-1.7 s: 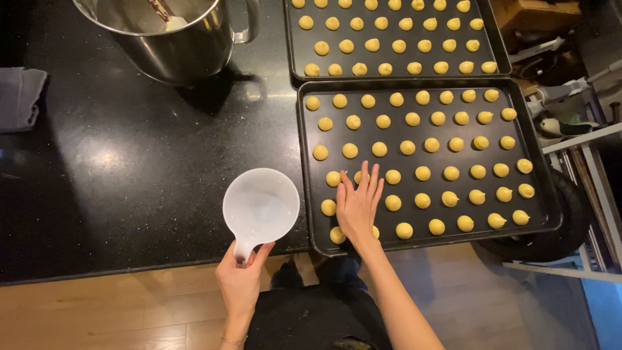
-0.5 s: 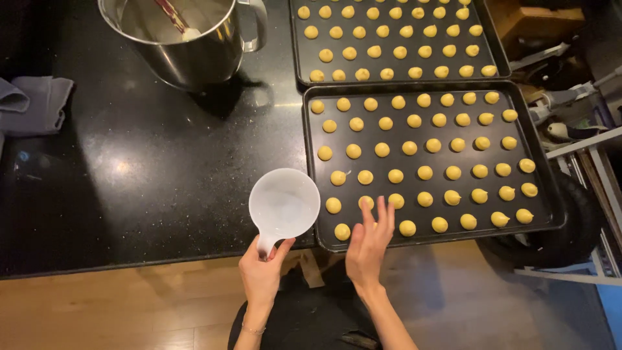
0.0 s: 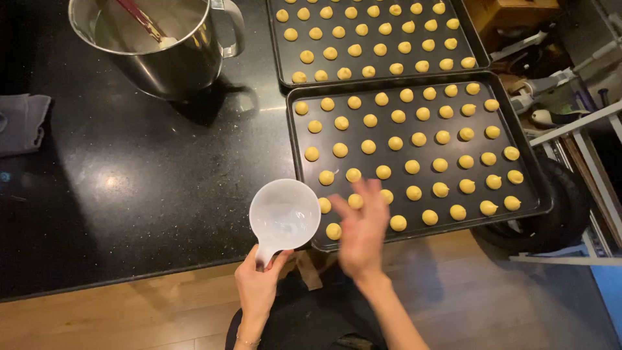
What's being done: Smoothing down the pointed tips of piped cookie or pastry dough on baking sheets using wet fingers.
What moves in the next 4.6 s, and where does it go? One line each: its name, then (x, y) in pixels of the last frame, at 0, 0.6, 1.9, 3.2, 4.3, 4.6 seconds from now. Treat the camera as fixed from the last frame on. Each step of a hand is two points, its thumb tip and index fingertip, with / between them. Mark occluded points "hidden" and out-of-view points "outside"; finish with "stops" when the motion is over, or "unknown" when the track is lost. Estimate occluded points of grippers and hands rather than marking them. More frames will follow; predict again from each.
white plastic measuring cup: (285, 216) (293, 212) (371, 208) (411, 194) (469, 200) (457, 198)
left hand: (289, 254)/(277, 259) (299, 249)/(290, 256) (385, 245)/(374, 253) (420, 229)/(409, 239) (476, 234)/(460, 234) (468, 234)/(454, 236)
right hand: (337, 222)/(329, 200) (380, 210)/(385, 190) (421, 209)/(423, 188) (481, 196)/(483, 179) (571, 190)/(561, 171) (525, 189)/(527, 172)

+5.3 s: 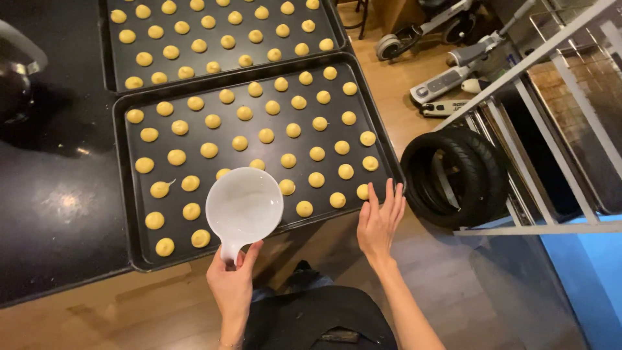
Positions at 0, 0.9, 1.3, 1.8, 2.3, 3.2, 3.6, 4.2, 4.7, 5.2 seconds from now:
white plastic measuring cup: (244, 207) (155, 227) (115, 228) (116, 238) (55, 243) (60, 239) (47, 230) (64, 227) (203, 211) (437, 166)
left hand: (257, 245)/(245, 263) (174, 265)/(161, 287) (130, 268)/(120, 286) (115, 285)/(108, 285) (64, 284)/(51, 301) (68, 280)/(56, 297) (63, 271)/(49, 292) (76, 270)/(67, 283) (193, 258)/(184, 243) (431, 207)/(418, 196)
right hand: (363, 205)/(366, 187) (294, 229)/(297, 206) (260, 238)/(265, 216) (70, 286)/(100, 270) (224, 249)/(232, 228) (158, 270)/(158, 242) (143, 242)/(146, 214) (147, 199)/(149, 178) (166, 249)/(172, 217) (488, 181)/(470, 159)

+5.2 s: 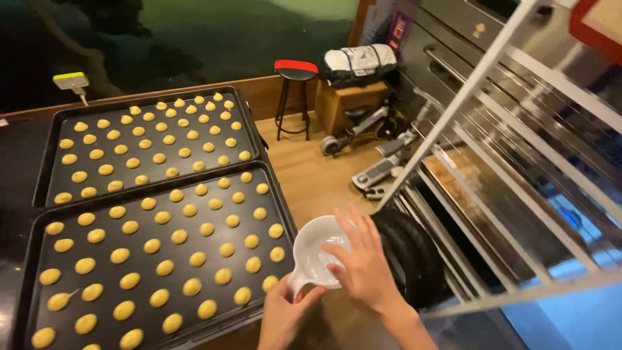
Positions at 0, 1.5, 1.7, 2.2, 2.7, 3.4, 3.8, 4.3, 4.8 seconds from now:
white plastic measuring cup: (323, 253) (201, 54) (181, 50) (221, 103) (287, 123) (268, 121) (271, 132) (264, 132) (235, 131)
left hand: (319, 293)/(311, 282) (223, 60)/(220, 68) (204, 52)/(205, 60) (228, 86)/(233, 95) (286, 97)/(287, 112) (267, 97)/(263, 106) (270, 106)/(270, 117) (263, 106)/(265, 120) (239, 105)/(241, 119)
right hand: (321, 266)/(320, 246) (217, 35)/(207, 38) (199, 33)/(189, 41) (170, 70)/(174, 89) (252, 142)/(254, 150) (230, 147)/(230, 155) (205, 148)/(204, 158) (177, 151)/(173, 161) (164, 122)/(163, 134)

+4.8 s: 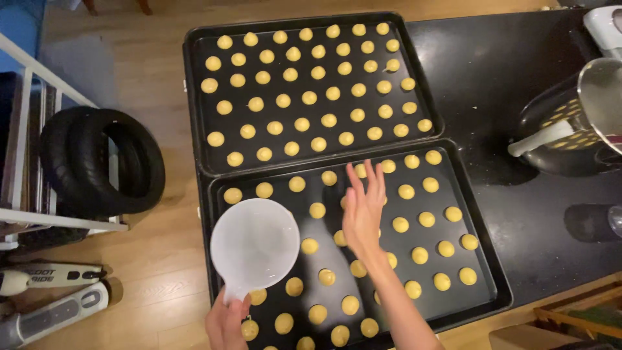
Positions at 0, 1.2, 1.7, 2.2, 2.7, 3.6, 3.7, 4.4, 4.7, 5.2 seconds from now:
white plastic measuring cup: (255, 245) (310, 235) (325, 231) (354, 222) (391, 211) (361, 218) (363, 219) (333, 229) (323, 240) (302, 258)
left hand: (237, 304)/(243, 283) (297, 286)/(303, 272) (313, 281)/(310, 264) (338, 268)/(345, 261) (367, 247)/(373, 243) (345, 260)/(357, 269) (347, 260)/(359, 270) (318, 278)/(333, 277) (300, 287)/(318, 293) (263, 307)/(284, 298)
right hand: (348, 194)/(346, 170) (406, 171)/(405, 155) (414, 177)/(418, 154) (423, 170)/(423, 152) (463, 213)/(441, 196) (447, 164)/(446, 146) (455, 170)/(452, 151) (418, 204)/(414, 184) (419, 219)/(411, 197) (400, 222)/(391, 204)

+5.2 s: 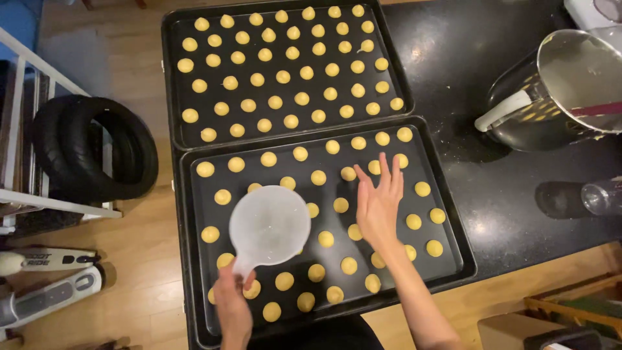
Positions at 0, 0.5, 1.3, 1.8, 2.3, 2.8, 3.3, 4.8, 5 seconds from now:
white plastic measuring cup: (269, 227) (204, 236) (157, 248) (128, 260) (117, 263) (142, 274) (113, 284) (207, 260) (218, 257)
left hand: (229, 270)/(251, 264) (162, 291)/(199, 280) (107, 310)/(150, 286) (83, 321)/(118, 302) (65, 321)/(109, 297) (73, 325)/(125, 304) (40, 347)/(105, 323) (154, 319)/(196, 296) (165, 315)/(207, 288)
right hand: (357, 186)/(351, 170) (340, 184)/(342, 164) (291, 197)/(291, 175) (254, 207)/(254, 183) (204, 220)/(203, 193) (130, 296)/(146, 261) (211, 247)/(216, 225) (308, 230)/(312, 209) (326, 228)/(329, 207)

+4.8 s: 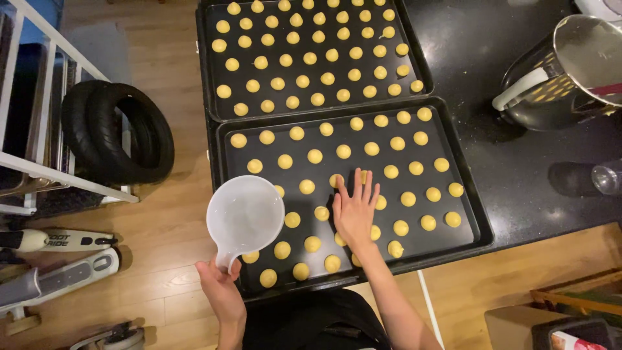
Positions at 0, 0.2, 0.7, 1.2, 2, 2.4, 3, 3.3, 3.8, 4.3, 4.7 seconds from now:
white plastic measuring cup: (245, 216) (255, 213) (296, 205) (329, 211) (319, 213) (316, 216) (328, 211) (340, 208) (369, 183) (311, 224) (326, 223)
left hand: (199, 263)/(234, 249) (210, 259)/(244, 242) (253, 242)/(281, 231) (287, 242)/(309, 233) (282, 252)/(310, 240) (278, 256)/(303, 241) (290, 248)/(318, 240) (310, 240)/(320, 241) (347, 209)/(350, 217) (305, 261)/(315, 260) (323, 258)/(324, 252)
right hand: (335, 196)/(339, 177) (353, 193)/(356, 174) (378, 184)/(375, 165) (404, 188)/(424, 163) (422, 179)/(422, 162) (458, 172)/(459, 156) (449, 153)/(454, 142) (449, 127)/(447, 113) (406, 162)/(415, 158) (429, 112)/(423, 106) (426, 111)/(424, 107)

